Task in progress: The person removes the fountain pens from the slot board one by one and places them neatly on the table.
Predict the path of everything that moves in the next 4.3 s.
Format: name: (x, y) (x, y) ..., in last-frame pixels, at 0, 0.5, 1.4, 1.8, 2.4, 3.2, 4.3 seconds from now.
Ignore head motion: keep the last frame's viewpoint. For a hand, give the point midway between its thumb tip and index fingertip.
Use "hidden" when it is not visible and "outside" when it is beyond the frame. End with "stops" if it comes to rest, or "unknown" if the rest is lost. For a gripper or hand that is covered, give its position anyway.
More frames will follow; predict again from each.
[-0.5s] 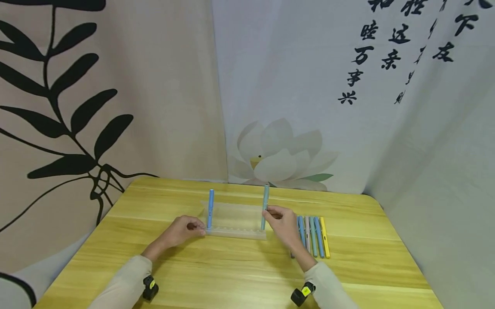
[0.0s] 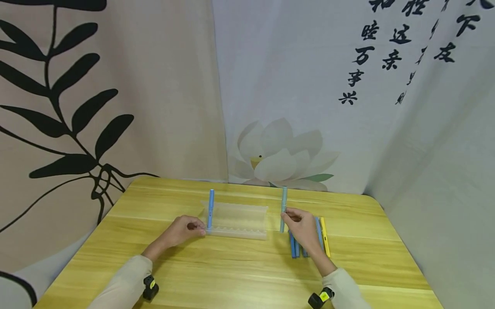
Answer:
gray-green fountain pen: (283, 209) (305, 212) (329, 226) (334, 233) (332, 238) stops
right hand: (278, 212) (299, 215) (324, 226) (329, 234) (327, 237) (328, 233) (278, 210)

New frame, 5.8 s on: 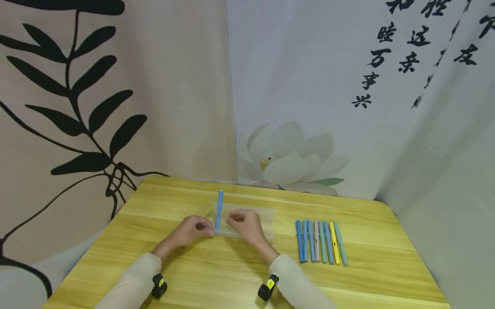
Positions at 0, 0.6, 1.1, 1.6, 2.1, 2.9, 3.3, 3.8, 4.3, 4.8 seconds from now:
blue fountain pen: (219, 212) (219, 212) (219, 212) (221, 205) (228, 201) (254, 208) (268, 208) (287, 212) (305, 216) (327, 219)
right hand: (223, 216) (215, 213) (214, 214) (215, 206) (222, 203) (248, 209) (262, 210) (280, 214) (299, 217) (321, 220)

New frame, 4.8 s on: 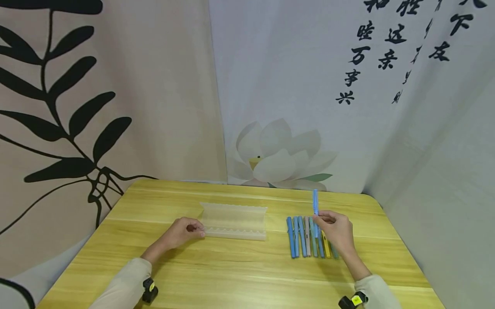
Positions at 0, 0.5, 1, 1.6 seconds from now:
blue fountain pen: (316, 214) (332, 219) (339, 227) (339, 236)
right hand: (310, 215) (326, 219) (333, 228) (333, 235)

